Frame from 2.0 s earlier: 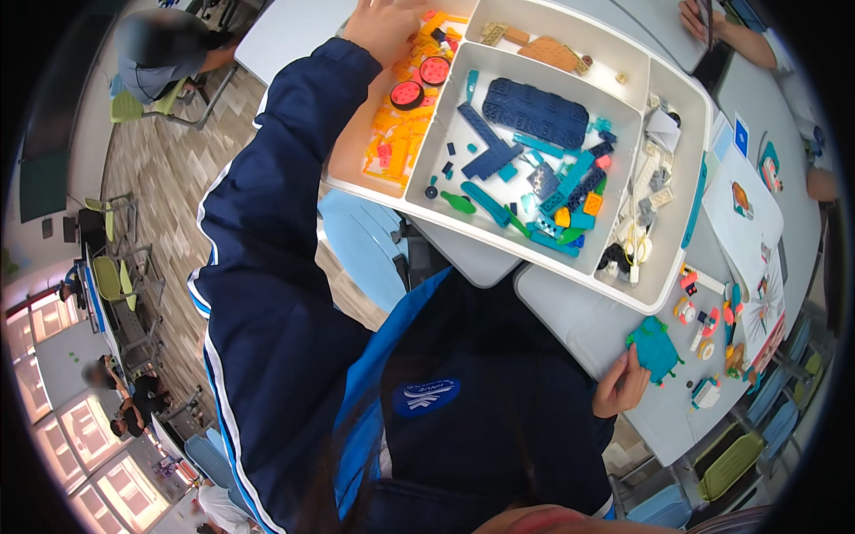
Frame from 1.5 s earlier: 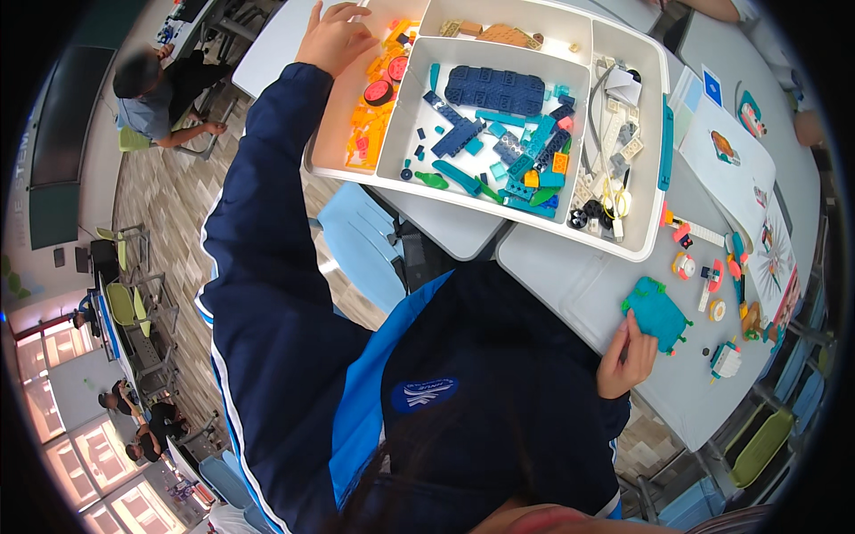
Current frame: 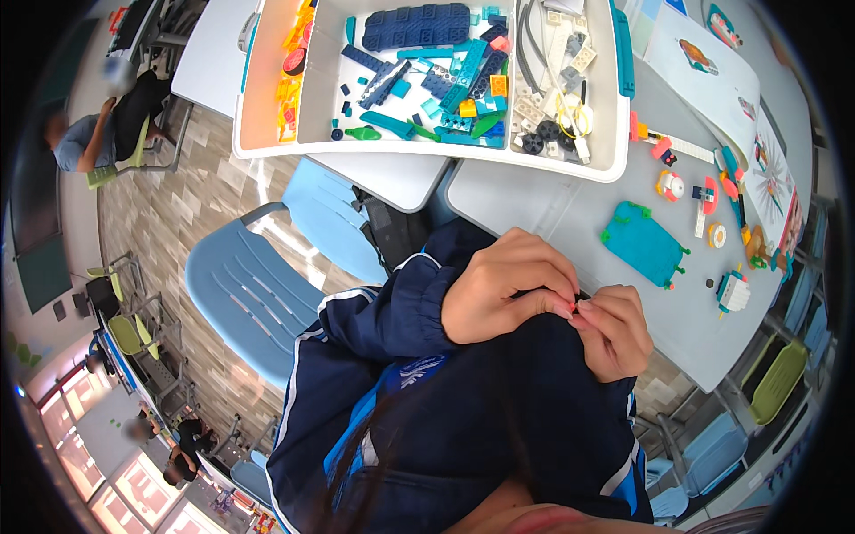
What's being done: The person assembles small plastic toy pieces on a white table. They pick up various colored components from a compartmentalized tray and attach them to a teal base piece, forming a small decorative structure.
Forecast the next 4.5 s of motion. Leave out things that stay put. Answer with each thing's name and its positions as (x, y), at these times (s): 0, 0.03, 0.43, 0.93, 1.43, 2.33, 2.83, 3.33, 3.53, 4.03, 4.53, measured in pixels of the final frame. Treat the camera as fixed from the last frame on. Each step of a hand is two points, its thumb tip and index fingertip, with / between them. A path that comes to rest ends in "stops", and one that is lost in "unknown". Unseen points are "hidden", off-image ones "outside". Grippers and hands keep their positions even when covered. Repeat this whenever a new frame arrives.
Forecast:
teal baseplate with green leaves: (644, 244) (644, 244) (644, 244) (638, 235) (631, 232) (635, 236) (631, 237) (630, 241) (634, 239) (644, 237) (644, 237)
tiny coral flower piece: (573, 308) (574, 308) (597, 293) (648, 228) (642, 213) (650, 216) (642, 210) stops
left hand: (564, 314)/(567, 301) (565, 313)/(567, 300) (580, 294)/(582, 280) (608, 255)/(630, 199) (613, 259)/(633, 199) (611, 260)/(629, 201) (610, 259)/(627, 202) (612, 261)/(628, 203) (614, 262)/(629, 202) (584, 292)/(605, 214) (259, 11)/outside
right hand: (563, 311)/(577, 302) (563, 310)/(577, 301) (589, 295)/(606, 285) (646, 237)/(654, 229) (643, 225)/(650, 215) (642, 233)/(654, 221) (637, 227)/(648, 215) (637, 226)/(640, 220) (639, 228)/(642, 219) (717, 309)/(729, 300) (642, 287)/(647, 279)

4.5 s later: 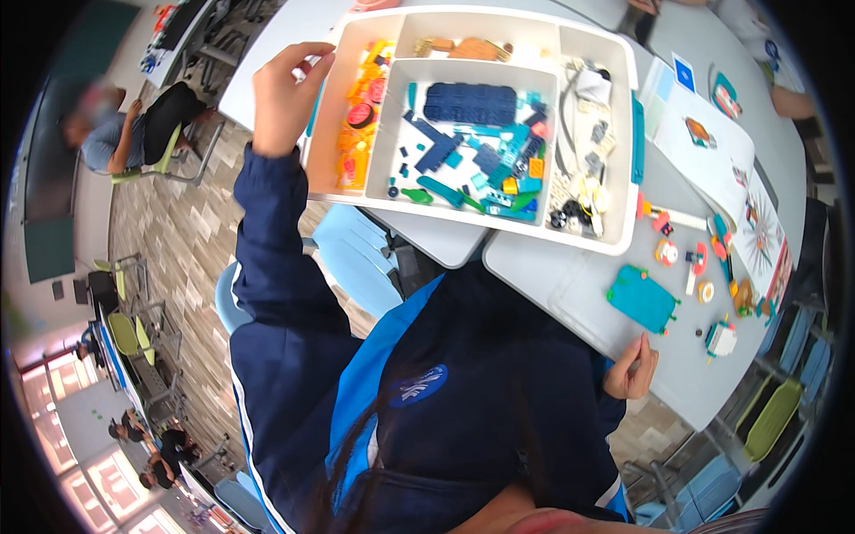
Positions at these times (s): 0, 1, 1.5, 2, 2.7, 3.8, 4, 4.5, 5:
small round coral piece: hidden hidden hidden (407, 141) (633, 317) (671, 337) stops
left hand: (334, 63)/(334, 51) (361, 52)/(362, 53) (362, 50)/(360, 49) (386, 147)/(405, 130) (577, 304)/(590, 296) (590, 300)/(601, 290) (592, 298)/(602, 289) (586, 302)/(592, 294) (593, 299)/(594, 296)
right hand: (639, 339)/(644, 332) (636, 331)/(642, 323) (636, 330)/(642, 321) (599, 336)/(615, 324) (610, 322)/(635, 305) (667, 343)/(676, 336) stops

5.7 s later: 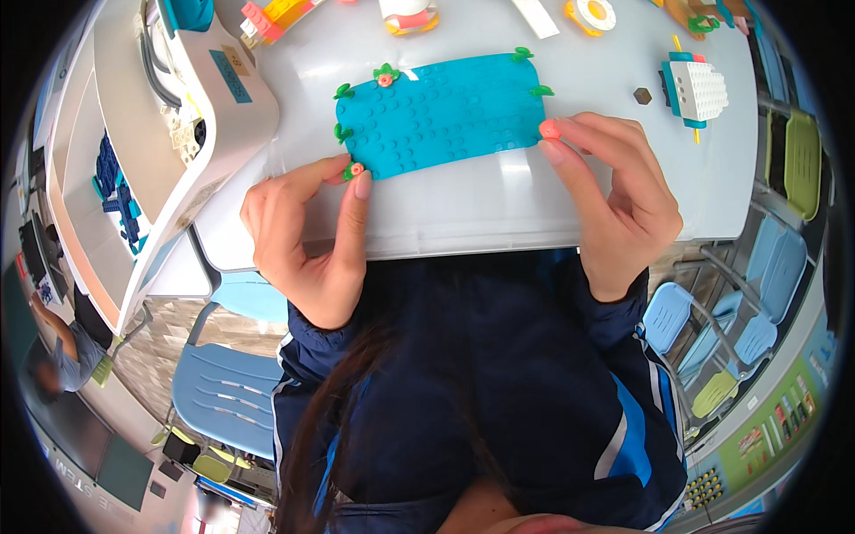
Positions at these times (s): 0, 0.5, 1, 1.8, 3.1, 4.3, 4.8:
teal baseplate with green leaves: (441, 115) (438, 115) (435, 114) (434, 116) (424, 117) (419, 110) (435, 110)
tiny coral flower piece: (357, 170) (362, 169) (367, 168) (367, 161) (363, 156) (333, 152) (353, 161)
small round coral piece: (549, 129) (555, 127) (573, 128) (599, 119) (555, 116) (520, 128) (545, 121)
left hand: (363, 179)/(343, 166) (368, 180)/(351, 167) (373, 180)/(356, 167) (372, 173)/(353, 161) (363, 171)/(347, 154) (339, 165)/(322, 146) (355, 188)/(329, 156)
right hand: (551, 148)/(566, 126) (554, 143)/(566, 121) (574, 143)/(585, 111) (604, 134)/(605, 101) (583, 130)/(585, 97) (522, 138)/(523, 107) (569, 136)/(578, 101)

